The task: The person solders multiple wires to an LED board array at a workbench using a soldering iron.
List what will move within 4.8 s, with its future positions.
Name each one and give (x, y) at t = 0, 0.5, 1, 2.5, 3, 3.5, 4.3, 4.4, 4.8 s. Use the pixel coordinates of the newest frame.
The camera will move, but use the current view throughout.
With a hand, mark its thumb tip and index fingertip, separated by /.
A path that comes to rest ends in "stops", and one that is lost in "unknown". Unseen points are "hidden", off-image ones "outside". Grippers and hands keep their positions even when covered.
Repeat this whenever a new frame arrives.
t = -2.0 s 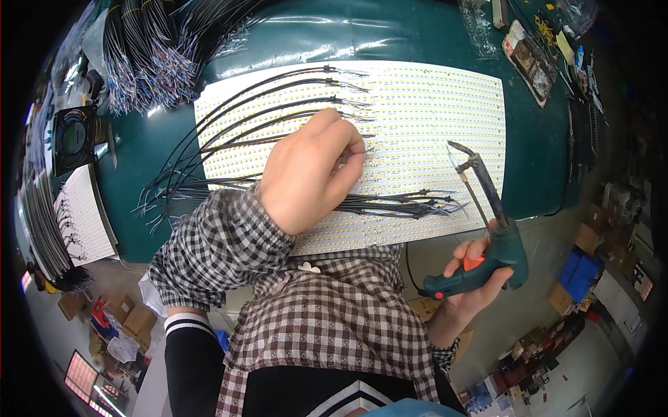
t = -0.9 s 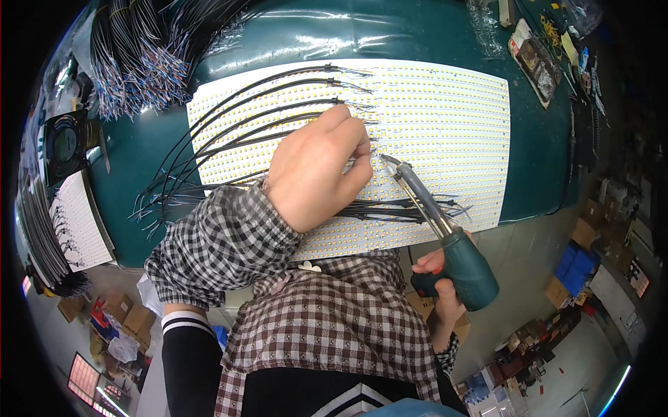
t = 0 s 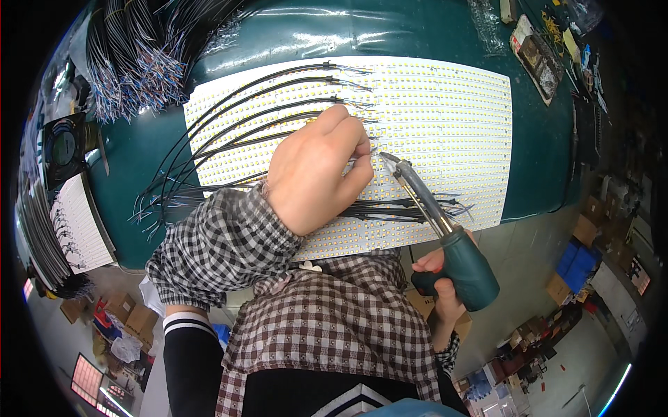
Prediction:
green soldering gun: (455, 245) (452, 243) (458, 245) (461, 246) (450, 247) (449, 245) (498, 246) (500, 246) (503, 249)
black lead wire: (257, 176) (257, 176) hidden (257, 176) (257, 177) (254, 170) (249, 159) stops
right hand: (439, 283)/(447, 229) (431, 282)/(446, 226) (439, 285)/(440, 241) (445, 288)/(436, 247) (426, 288)/(442, 232) (427, 286)/(440, 236) (487, 287)/(466, 251) (490, 288)/(469, 251) (495, 290)/(475, 250)

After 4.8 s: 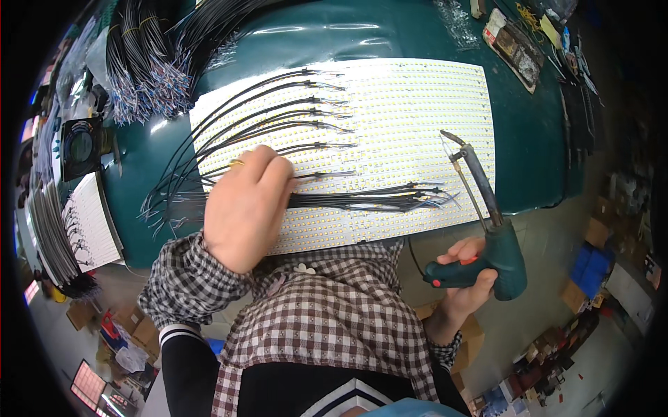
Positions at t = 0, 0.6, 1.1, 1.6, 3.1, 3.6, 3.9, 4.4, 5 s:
green soldering gun: (499, 236) (488, 237) (475, 243) (449, 251) (449, 247) (446, 248) (443, 249) (440, 248) (449, 248)
left hand: (293, 181)/(291, 175) (327, 178)/(322, 170) (342, 168)/(340, 162) stops
right hand: (494, 278)/(471, 242) (483, 280)/(461, 245) (464, 287)/(460, 235) (435, 293)/(427, 257) (431, 290)/(433, 245) (427, 291)/(434, 241) (421, 291)/(437, 239) (420, 290)/(429, 244) (432, 290)/(424, 264)

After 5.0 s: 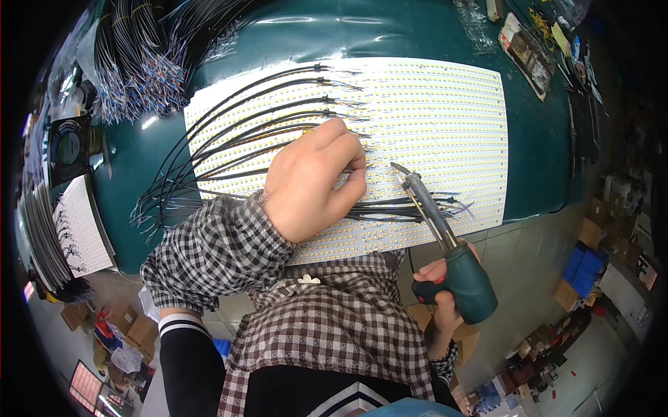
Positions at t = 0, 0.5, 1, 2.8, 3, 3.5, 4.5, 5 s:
green soldering gun: (458, 254) (490, 258) (491, 255) (469, 259) (462, 261) (447, 261) (450, 260) (456, 258)
black lead wire: hidden (334, 206) (297, 184) (259, 196) stops
left hand: (352, 173)/(352, 166) (360, 216)/(360, 208) (303, 193)/(301, 183) (354, 184)/(350, 177) (355, 183)/(351, 177) unknown
right hand: (443, 297)/(432, 269) (480, 299)/(458, 266) (482, 298)/(462, 262) (456, 305)/(454, 250) (446, 304)/(438, 261) (429, 301)/(427, 268) (431, 302)/(431, 259) (438, 301)/(440, 251)

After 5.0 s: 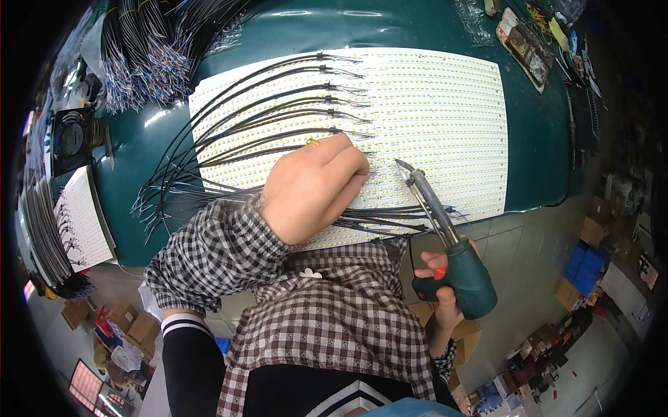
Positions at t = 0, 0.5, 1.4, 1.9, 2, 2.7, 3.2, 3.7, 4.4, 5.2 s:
green soldering gun: (459, 252) (458, 252) (446, 250) (453, 251) (458, 250) (493, 250) (519, 259) (521, 260) (496, 253) (458, 258)
bunch of loose black wires: (342, 218) (342, 218) (342, 218) (342, 218) (342, 218) (342, 218) (310, 213) (308, 121) (284, 132) (284, 132)
right hand: (441, 295)/(443, 246) (442, 295)/(438, 251) (430, 289)/(439, 240) (437, 290)/(430, 263) (441, 290)/(432, 262) (482, 291)/(466, 256) (502, 306)/(491, 255) (509, 309)/(489, 265) (486, 302)/(464, 260) (442, 301)/(448, 246)

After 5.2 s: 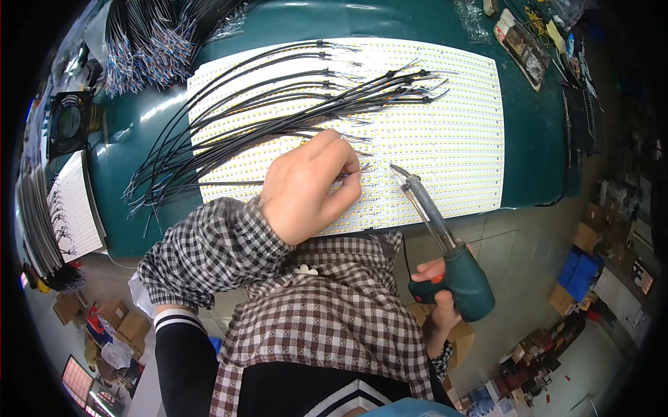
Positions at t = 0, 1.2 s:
green soldering gun: (456, 256) (441, 256)
right hand: (440, 299)/(446, 244) (422, 295)/(434, 244)

